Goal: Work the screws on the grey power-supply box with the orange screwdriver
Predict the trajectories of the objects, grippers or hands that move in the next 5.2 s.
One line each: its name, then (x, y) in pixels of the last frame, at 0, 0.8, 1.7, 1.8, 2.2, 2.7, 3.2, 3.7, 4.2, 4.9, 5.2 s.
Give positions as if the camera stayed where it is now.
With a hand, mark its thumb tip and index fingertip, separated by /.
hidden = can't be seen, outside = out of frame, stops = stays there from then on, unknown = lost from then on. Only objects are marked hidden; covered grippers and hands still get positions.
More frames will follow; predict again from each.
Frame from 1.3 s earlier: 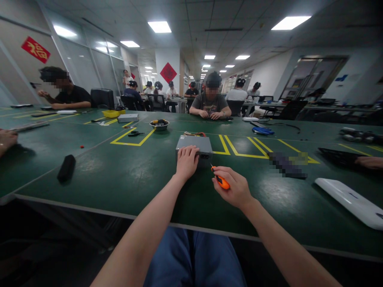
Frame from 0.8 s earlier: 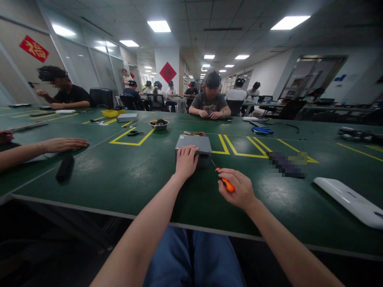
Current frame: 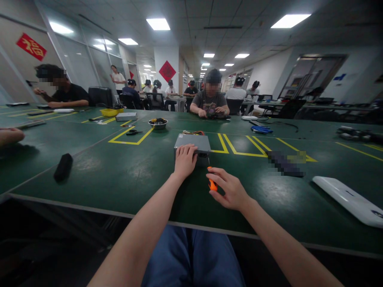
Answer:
orange and black screwdriver: (212, 179) (218, 179) (216, 180) (216, 178) (219, 176) (218, 177) (216, 178) (214, 179) (216, 180) (207, 178) (200, 178)
right hand: (209, 191)/(207, 178) (211, 185)/(215, 177) (212, 180)/(213, 174) (213, 179)/(214, 174) (213, 180)/(211, 179) (212, 183)/(210, 180) (209, 183)/(211, 177) (208, 188)/(211, 178) (210, 184)/(210, 176) (205, 183)/(202, 176) (201, 190)/(195, 184)

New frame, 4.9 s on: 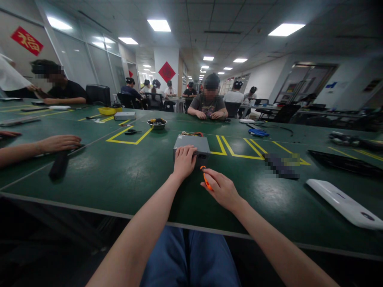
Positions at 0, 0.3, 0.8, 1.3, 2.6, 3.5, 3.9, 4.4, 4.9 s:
orange and black screwdriver: (206, 179) (199, 179) (198, 180) (198, 180) (200, 182) (200, 178) (201, 178) (199, 181) (199, 181)
right hand: (204, 184)/(201, 177) (200, 191)/(194, 185) (198, 194)/(193, 185) (198, 194)/(193, 184) (196, 195)/(198, 184) (200, 192)/(194, 184) (199, 193)/(194, 183) stops

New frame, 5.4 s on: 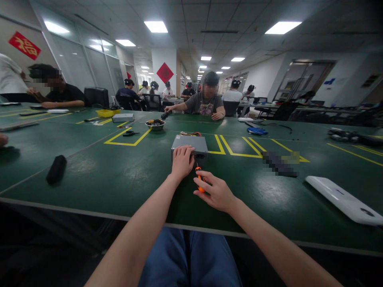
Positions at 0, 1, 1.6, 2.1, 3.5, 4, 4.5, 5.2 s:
orange and black screwdriver: (200, 180) (201, 182) (210, 176) (219, 178) (207, 180) stops
right hand: (197, 193)/(195, 183) (197, 190)/(198, 180) (206, 180)/(206, 173) (215, 179)/(213, 173) (206, 191)/(203, 181) (204, 193)/(201, 182) stops

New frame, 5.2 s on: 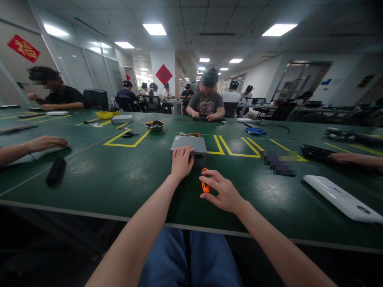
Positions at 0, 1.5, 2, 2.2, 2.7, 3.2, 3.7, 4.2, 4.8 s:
orange and black screwdriver: (205, 182) (202, 183) (207, 181) (205, 180) (204, 180) (202, 180) (199, 181) (199, 181) (196, 180)
right hand: (201, 195)/(200, 180) (199, 196)/(198, 182) (203, 194)/(202, 180) (202, 191)/(200, 180) (201, 191)/(200, 178) (201, 192)/(197, 179) (198, 192)/(194, 180) (198, 193)/(192, 183) (198, 193)/(191, 184)

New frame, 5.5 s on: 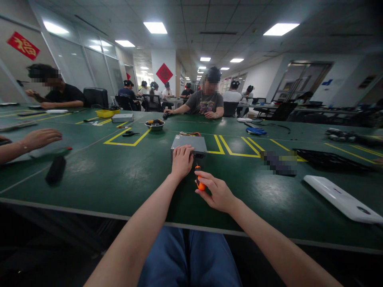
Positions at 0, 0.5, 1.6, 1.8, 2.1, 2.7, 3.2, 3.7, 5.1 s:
orange and black screwdriver: (200, 179) (197, 181) (195, 181) (198, 181) (196, 181) (197, 181) (198, 181) (213, 179) (206, 182)
right hand: (198, 192)/(195, 182) (194, 195)/(194, 183) (194, 195)/(190, 182) (194, 195)/(195, 182) (193, 196)/(192, 185) (194, 196)/(193, 183) (195, 194)/(196, 181) (211, 187)/(210, 178) (205, 196)/(201, 186)

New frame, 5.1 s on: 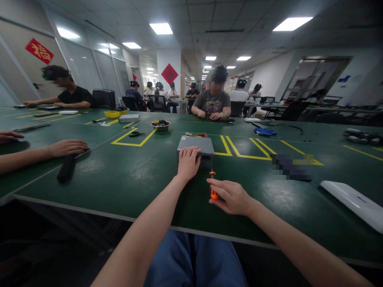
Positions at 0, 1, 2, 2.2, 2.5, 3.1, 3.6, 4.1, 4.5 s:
orange and black screwdriver: (214, 186) (218, 180) (219, 180) (225, 182) (217, 181) (222, 180) (220, 179) (214, 182) (213, 178)
right hand: (213, 200)/(209, 189) (217, 188)/(215, 180) (217, 186)/(215, 180) (217, 184)/(221, 180) (218, 183)/(213, 177) (217, 185)/(216, 177) (219, 183)/(215, 175) (211, 183)/(210, 179) (209, 179)/(209, 174)

